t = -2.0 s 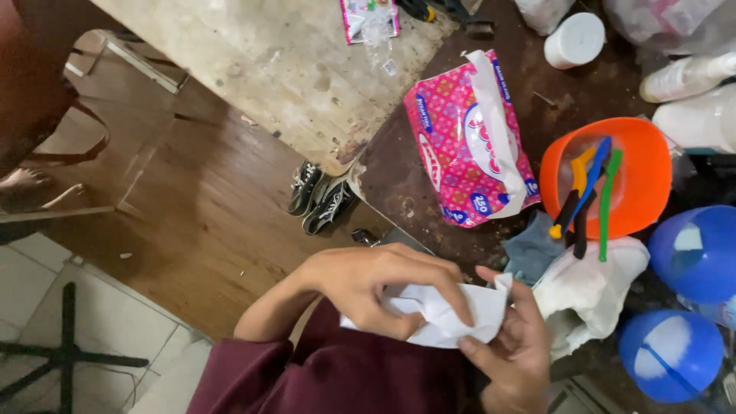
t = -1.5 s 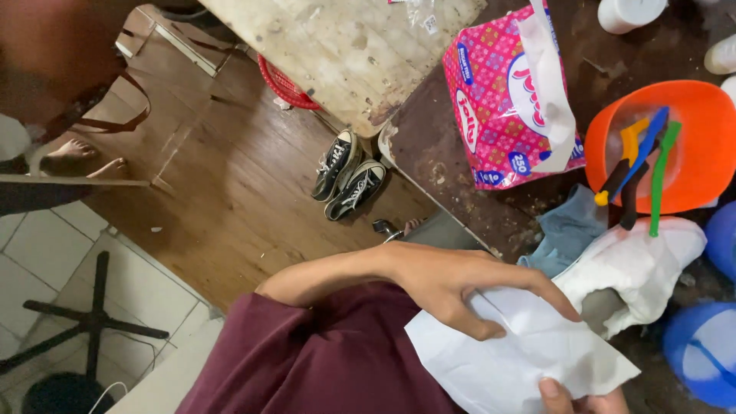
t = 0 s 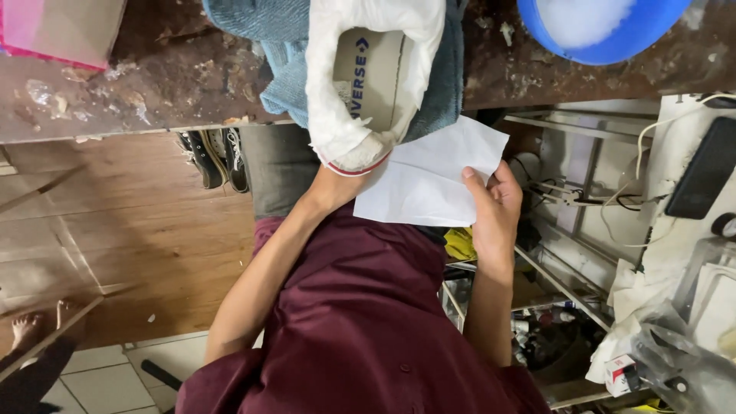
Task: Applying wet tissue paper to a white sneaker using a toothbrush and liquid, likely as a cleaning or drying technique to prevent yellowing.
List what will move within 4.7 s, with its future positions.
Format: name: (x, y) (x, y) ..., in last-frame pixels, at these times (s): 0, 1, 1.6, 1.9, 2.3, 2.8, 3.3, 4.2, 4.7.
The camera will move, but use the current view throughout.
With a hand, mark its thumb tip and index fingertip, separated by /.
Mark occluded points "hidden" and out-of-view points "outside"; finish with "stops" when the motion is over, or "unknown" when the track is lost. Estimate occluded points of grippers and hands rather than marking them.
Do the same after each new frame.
white tissue sheet: (431, 175) (448, 157) (444, 159) (428, 144) (429, 153) (436, 156) (444, 175) (428, 221) (431, 180)
left hand: (386, 145)/(387, 134) (411, 158)/(402, 127) (407, 183)/(393, 134) (489, 188)/(520, 153) (496, 178)/(508, 134) (389, 159)/(368, 129) (392, 201)/(401, 178) (385, 193)/(390, 181) (384, 163)/(372, 169)
right hand: (464, 168)/(471, 154) (480, 178)/(503, 146) (485, 205)/(503, 178) (469, 203)/(480, 186) (467, 209)/(476, 198) (478, 168)/(493, 145) (474, 226)/(490, 202) (476, 234)/(491, 179) (484, 185)/(487, 150)

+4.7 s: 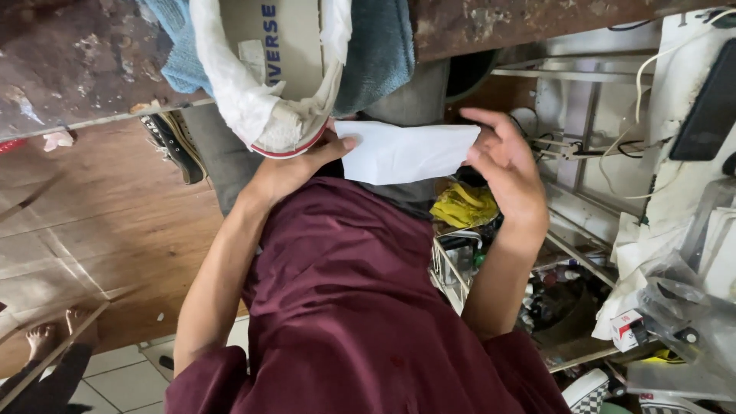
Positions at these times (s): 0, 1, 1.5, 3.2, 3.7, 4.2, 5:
white tissue sheet: (407, 152) (454, 160) (418, 152) (405, 151) (406, 141) (431, 137) (432, 163)
left hand: (351, 137)/(342, 146) (464, 112)/(476, 95) (390, 172)/(398, 135) (366, 128)/(398, 112) (400, 132)/(402, 123) (398, 125)/(399, 127) (412, 169)/(414, 147)
right hand: (465, 151)/(466, 110) (481, 161)/(476, 165) (457, 155)/(458, 153) (303, 365)/(297, 396) (322, 380)/outside (533, 154)/(536, 140) (435, 196)/(446, 156)

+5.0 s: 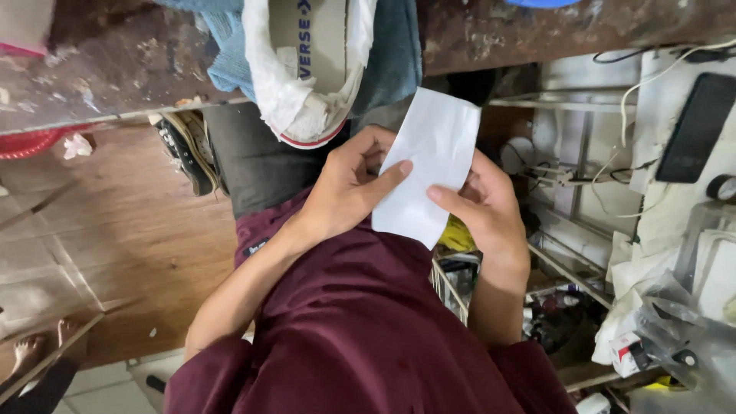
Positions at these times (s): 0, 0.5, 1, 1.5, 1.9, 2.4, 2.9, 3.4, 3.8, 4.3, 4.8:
white tissue sheet: (428, 167) (416, 257) (321, 232) (342, 176) (268, 128) (286, 101) (304, 91) (323, 101) (284, 84) (320, 97) (293, 134)
left hand: (409, 170)/(411, 151) (359, 215)/(378, 246) (271, 207)/(291, 232) (204, 213)/(199, 216) (293, 202)/(272, 193) (333, 140)/(265, 127) (321, 131)/(259, 111) (313, 130)/(263, 105) (277, 136)/(241, 118) (311, 142)/(283, 124) (277, 165)/(217, 106)
right hand: (430, 197)/(440, 162) (441, 214)/(433, 228) (398, 246)/(368, 200) (374, 168)/(384, 143) (286, 92)/(300, 101) (276, 66)/(295, 59) (315, 99)/(332, 72) (322, 120)/(339, 103) (274, 91)/(307, 58) (306, 89)/(339, 30) (334, 137)/(344, 130)

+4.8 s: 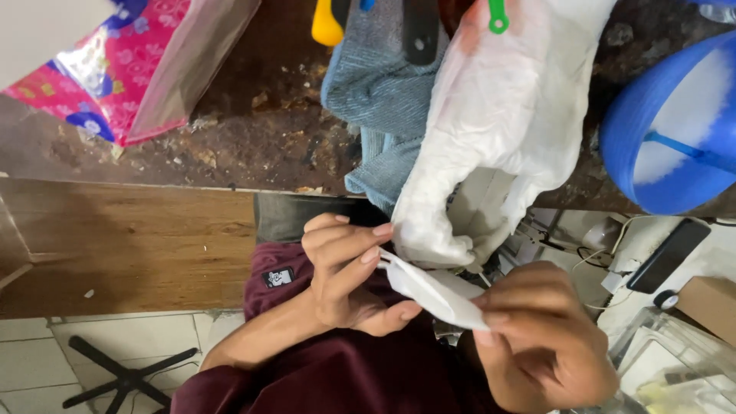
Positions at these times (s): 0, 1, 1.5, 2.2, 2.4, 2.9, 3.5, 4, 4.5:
white tissue sheet: (435, 293) (463, 346) (456, 354) (438, 319) (425, 293) (422, 272) (424, 255) (433, 255) (444, 248)
left hand: (408, 312)/(372, 254) (446, 377)/(462, 360) (445, 374)/(465, 356) (385, 304)/(372, 297) (374, 284)/(354, 269) (379, 261)/(356, 251) (439, 277)/(404, 275) (439, 276)/(401, 280) (434, 273)/(407, 274)
right hand: (485, 323)/(495, 319) (498, 344)/(507, 338) (459, 328)/(512, 302) (487, 318)/(503, 310) (467, 302)/(471, 278) (446, 265)/(466, 266) (457, 255)/(479, 259) (480, 273)/(490, 270) (491, 249)/(508, 251)

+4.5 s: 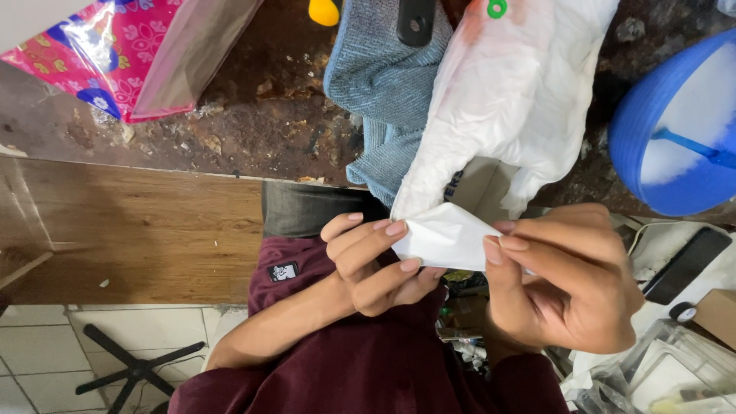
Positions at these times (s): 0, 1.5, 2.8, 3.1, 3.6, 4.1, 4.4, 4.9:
white tissue sheet: (446, 238) (423, 269) (452, 236) (458, 233) (465, 231) (458, 246) (455, 243) (448, 240)
left hand: (436, 266)/(409, 264) (424, 337)/(397, 336) (449, 264)/(419, 276) (451, 265)/(422, 273) (441, 269)/(439, 263) (431, 274)/(432, 261) (425, 265)/(420, 254) (422, 256)/(415, 258)
right hand: (494, 239)/(512, 242) (462, 288)/(475, 288) (499, 237)/(511, 237) (503, 224)/(515, 226) (453, 282)/(481, 252) (436, 260)/(467, 221) (422, 235)/(453, 230) (421, 219)/(445, 226)

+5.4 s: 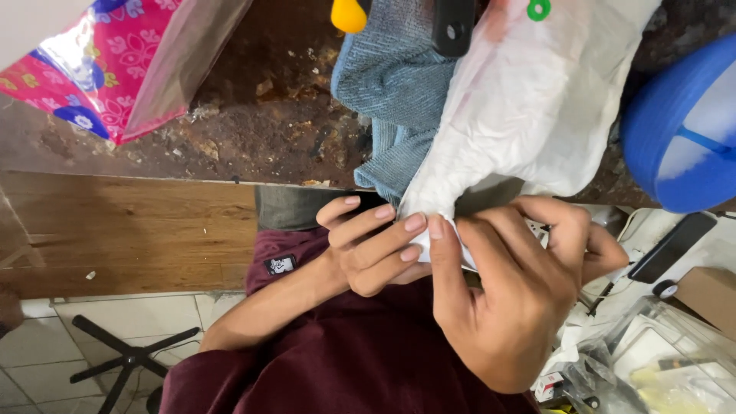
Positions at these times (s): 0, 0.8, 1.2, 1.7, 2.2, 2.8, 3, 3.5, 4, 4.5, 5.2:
white tissue sheet: (443, 241) (425, 235) (436, 236) (474, 256) (477, 249) (462, 248) (460, 247) (452, 248) (451, 247) (457, 244) (438, 252)
left hand: (430, 262)/(412, 248) (401, 253)/(407, 244) (400, 244)/(400, 224) (454, 280)/(403, 227) (464, 304)/(418, 277) (469, 263)/(425, 259) (470, 263)/(428, 259) (469, 257)/(419, 255) (471, 259)/(420, 254) (471, 255)/(416, 253) (456, 261)/(414, 260)
right hand: (434, 210)/(447, 243) (429, 203)/(447, 240) (412, 211)/(454, 245) (503, 290)/(548, 258) (524, 253)/(554, 232) (526, 251)/(514, 229) (502, 275)/(507, 237) (483, 262)/(498, 244) (492, 256)/(501, 253) (482, 277)/(506, 231) outside

